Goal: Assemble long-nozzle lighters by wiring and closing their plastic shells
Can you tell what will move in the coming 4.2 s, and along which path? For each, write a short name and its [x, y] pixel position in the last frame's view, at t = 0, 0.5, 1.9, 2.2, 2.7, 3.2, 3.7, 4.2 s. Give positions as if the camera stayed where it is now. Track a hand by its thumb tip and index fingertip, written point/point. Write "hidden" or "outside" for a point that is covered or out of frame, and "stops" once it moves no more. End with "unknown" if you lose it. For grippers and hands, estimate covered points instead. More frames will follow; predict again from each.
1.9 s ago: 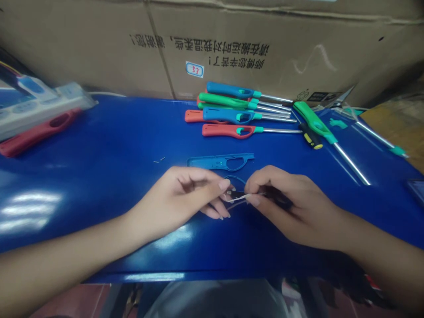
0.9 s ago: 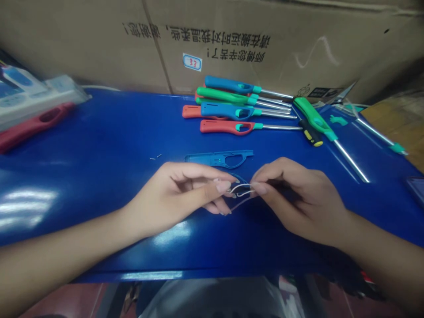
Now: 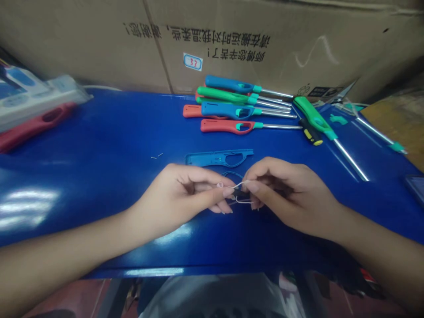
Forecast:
black igniter with white wires and metal nozzle: [240, 191] [240, 196] [241, 194] [241, 198] [240, 202] [240, 203] [246, 203] [248, 206]
left hand: [234, 192]/[241, 190] [234, 192]/[240, 190] [235, 193]/[245, 186] [235, 196]/[240, 193] [236, 199]/[238, 201] [238, 197]/[240, 205] [234, 202]/[245, 197] [236, 212]/[248, 207]
right hand: [245, 188]/[250, 193] [243, 202]/[254, 211] [241, 190]/[247, 199] [243, 199]/[251, 209] [237, 212]/[246, 206] [238, 210]/[250, 204] [245, 202]/[255, 199] [244, 212]/[256, 203]

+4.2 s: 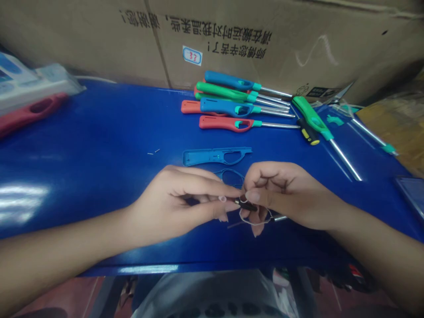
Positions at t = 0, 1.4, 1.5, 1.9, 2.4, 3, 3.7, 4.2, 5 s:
black igniter with white wires and metal nozzle: [246, 203] [242, 203] [241, 200] [238, 192] [239, 195] [237, 193] [233, 188] stops
left hand: [233, 210]/[246, 205] [232, 202]/[231, 206] [231, 201]/[229, 206] [230, 191]/[227, 198] [228, 194]/[229, 201] [230, 194]/[232, 197] [233, 183]/[237, 185] [233, 190]/[236, 182] [235, 189]/[238, 189]
right hand: [241, 209]/[253, 201] [235, 200]/[245, 203] [238, 202]/[247, 200] [240, 195]/[237, 193] [244, 196]/[242, 200] [249, 192]/[236, 201] [241, 186]/[237, 194] [242, 185]/[238, 195] [239, 190]/[243, 195]

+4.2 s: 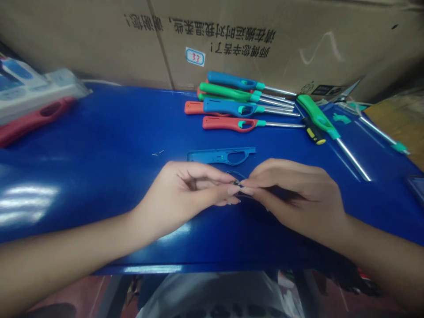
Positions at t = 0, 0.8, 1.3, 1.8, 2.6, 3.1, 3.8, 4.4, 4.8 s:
black igniter with white wires and metal nozzle: [239, 187] [242, 189] [248, 184] [247, 189] [244, 193] [243, 194] [242, 193] [241, 195] [244, 197]
small white plastic cap: hidden hidden [185, 216] [199, 212] [238, 190] [239, 190] [240, 191] [238, 193] [241, 196]
right hand: [247, 185]/[244, 196] [245, 191]/[248, 196] [249, 184]/[256, 186] [245, 192]/[253, 191] [243, 202]/[251, 194] [241, 204]/[248, 193] [242, 195]/[247, 198] [254, 199]/[239, 210] [254, 199]/[245, 212]

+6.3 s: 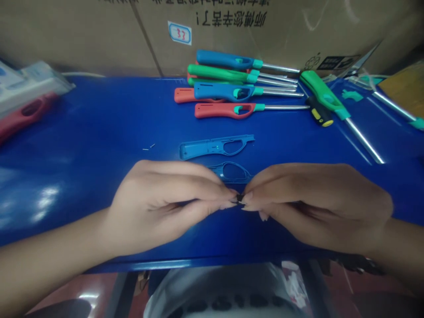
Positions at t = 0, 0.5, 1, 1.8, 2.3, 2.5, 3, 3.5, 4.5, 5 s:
black igniter with white wires and metal nozzle: [240, 198] [240, 197] [236, 192] [236, 189] [238, 180] [239, 175] [247, 159] [235, 176] [232, 180] [244, 181]
small white plastic cap: hidden hidden hidden hidden [229, 182] [227, 174] [234, 156] [224, 176] hidden hidden
left hand: [229, 204]/[235, 208] [228, 203]/[236, 207] [233, 193]/[237, 196] [232, 194]/[228, 204] [231, 184]/[227, 192] [228, 183]/[230, 175] [213, 188]/[228, 165] [219, 194]/[230, 162] [223, 197]/[231, 183] [219, 201]/[229, 185]
right hand: [256, 199]/[245, 207] [257, 199]/[244, 213] [245, 198]/[237, 206] [235, 198]/[235, 201] [244, 180]/[241, 180] [248, 176]/[239, 178] [256, 160]/[249, 163] [244, 174]/[238, 178] [242, 180]/[240, 186] [276, 177]/[268, 174]

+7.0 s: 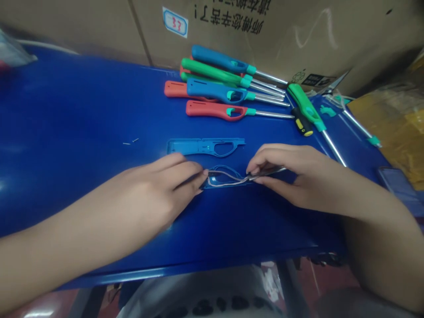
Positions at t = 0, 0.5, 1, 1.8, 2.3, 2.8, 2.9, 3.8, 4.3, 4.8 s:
left hand: [189, 196]/[204, 184] [188, 193]/[193, 186] [191, 192]/[197, 186] [194, 190]/[197, 189] [198, 188]/[196, 192] [197, 185]/[199, 187] [196, 186]/[203, 184] [199, 187]/[217, 174] [195, 189]/[218, 182] [192, 192]/[220, 184]
right hand: [259, 178]/[252, 179] [257, 173]/[242, 176] [243, 173]/[248, 173] [245, 170]/[246, 179] [245, 172]/[249, 175] [247, 175]/[249, 184] [242, 180]/[239, 179] [236, 184]/[235, 185] [234, 176]/[237, 183] [236, 178]/[235, 184]

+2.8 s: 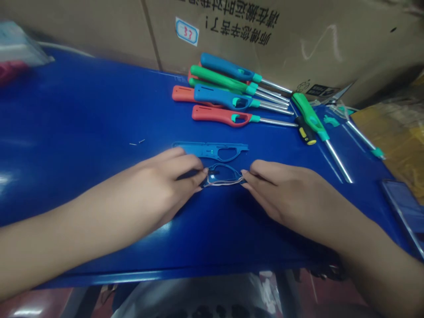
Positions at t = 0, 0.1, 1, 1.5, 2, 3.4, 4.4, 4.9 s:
left hand: [199, 188]/[200, 190] [199, 189]/[204, 188] [201, 190]/[219, 178] [197, 192]/[219, 186] [194, 195]/[221, 189] [195, 196]/[216, 188] unknown
right hand: [249, 180]/[251, 190] [244, 185]/[241, 184] [238, 189]/[237, 190] [236, 181]/[239, 188] [238, 183]/[237, 189] [233, 180]/[232, 184] [238, 179]/[234, 189] [236, 180]/[236, 186]

